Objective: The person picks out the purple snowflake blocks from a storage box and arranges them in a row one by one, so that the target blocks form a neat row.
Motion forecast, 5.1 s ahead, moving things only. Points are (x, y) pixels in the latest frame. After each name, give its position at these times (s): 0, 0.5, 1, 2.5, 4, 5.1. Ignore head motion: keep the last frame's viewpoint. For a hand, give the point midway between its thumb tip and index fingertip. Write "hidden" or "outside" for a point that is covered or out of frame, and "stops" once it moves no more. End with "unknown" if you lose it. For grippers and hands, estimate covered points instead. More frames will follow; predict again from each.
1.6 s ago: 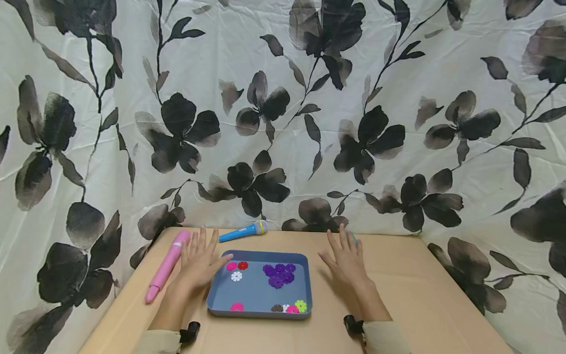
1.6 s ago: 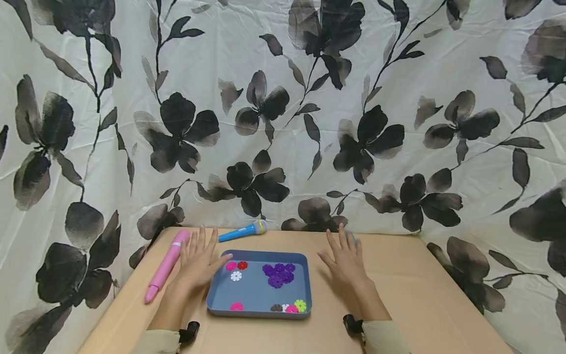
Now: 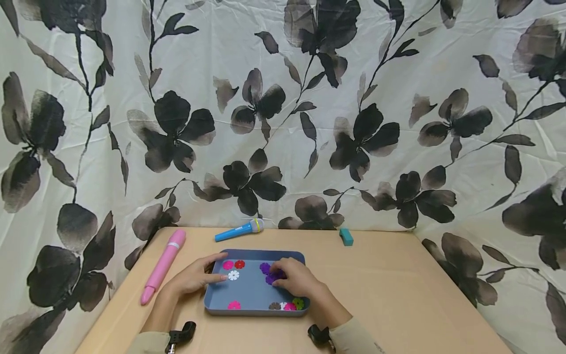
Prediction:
purple snowflake block: (279, 274) (278, 272) (306, 257) (315, 274) hidden (316, 274)
purple snowflake block: hidden hidden (282, 273) (282, 273) (281, 272) (302, 259)
right hand: (269, 281) (275, 277) (303, 258) (314, 276) (278, 277) (299, 261)

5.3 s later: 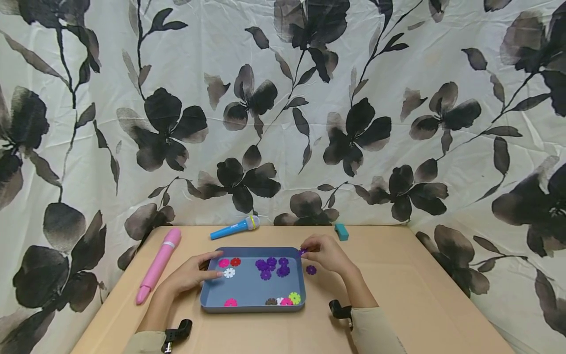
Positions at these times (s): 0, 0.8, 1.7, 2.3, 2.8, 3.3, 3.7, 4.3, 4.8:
purple snowflake block: (302, 253) (319, 259) (321, 268) stops
right hand: (300, 254) (320, 258) (321, 270) (317, 259) (300, 251) (279, 265) (277, 272) (279, 277) (279, 276)

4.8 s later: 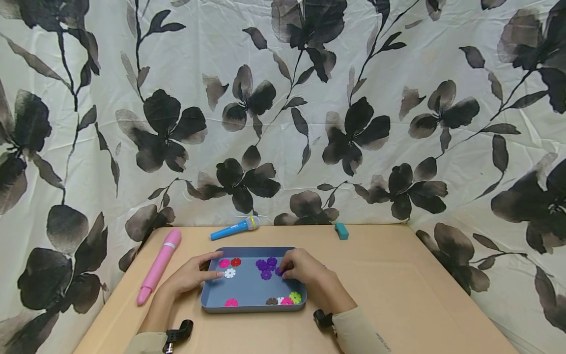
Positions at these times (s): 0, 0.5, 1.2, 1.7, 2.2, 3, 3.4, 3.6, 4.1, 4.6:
purple snowflake block: (280, 269) (296, 258) (315, 253) (333, 263) (332, 267) stops
right hand: (279, 276) (293, 260) (314, 254) (332, 265) (331, 270) (327, 252) (302, 246) (289, 253) (276, 266) (277, 271)

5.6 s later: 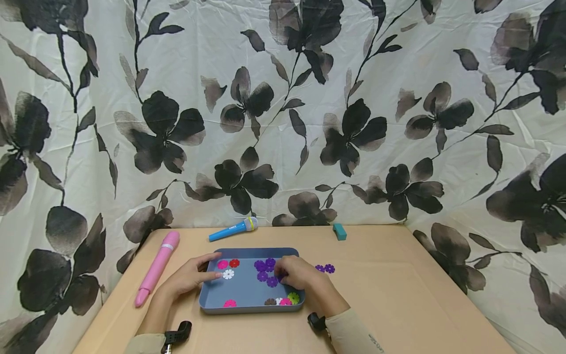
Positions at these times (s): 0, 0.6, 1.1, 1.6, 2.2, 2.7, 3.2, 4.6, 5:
purple snowflake block: (279, 272) (279, 276) (292, 258) (309, 250) (333, 248) (342, 262) (340, 267) hidden (340, 268)
right hand: (276, 281) (276, 281) (288, 261) (307, 251) (330, 249) (340, 264) (339, 271) (301, 251) (281, 263)

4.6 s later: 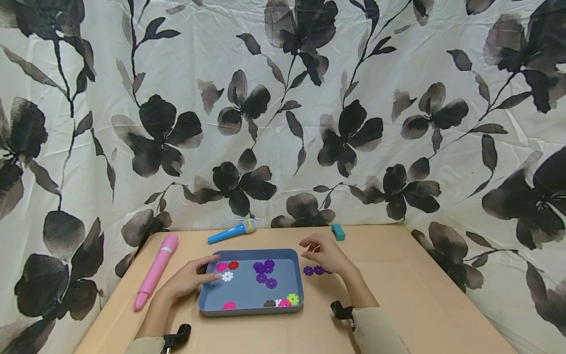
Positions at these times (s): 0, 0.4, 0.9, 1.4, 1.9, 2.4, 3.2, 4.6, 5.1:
purple snowflake block: (271, 283) (271, 283) (271, 283) (271, 282) (273, 281) (283, 266) (322, 254) (348, 267) (348, 268)
right hand: (299, 252) (279, 264) (267, 277) (267, 287) (270, 285) (280, 268) (321, 253) (348, 270) (343, 257)

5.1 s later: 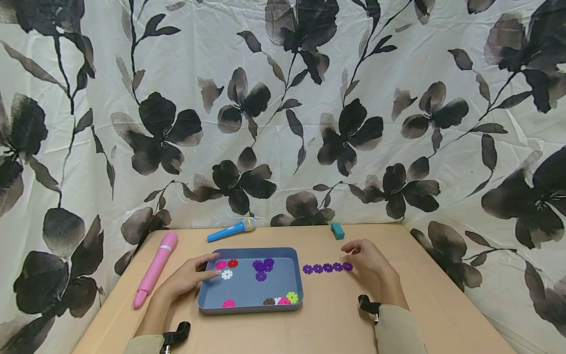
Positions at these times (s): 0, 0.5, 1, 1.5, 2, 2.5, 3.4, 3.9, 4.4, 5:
purple snowflake block: (269, 262) (269, 262) (269, 262) (269, 262) (269, 262) (269, 264) (272, 270) (287, 261) (321, 246) (343, 250)
right hand: (342, 256) (314, 244) (287, 251) (272, 257) (264, 263) (264, 267) (270, 276) (284, 262) (320, 249) (341, 252)

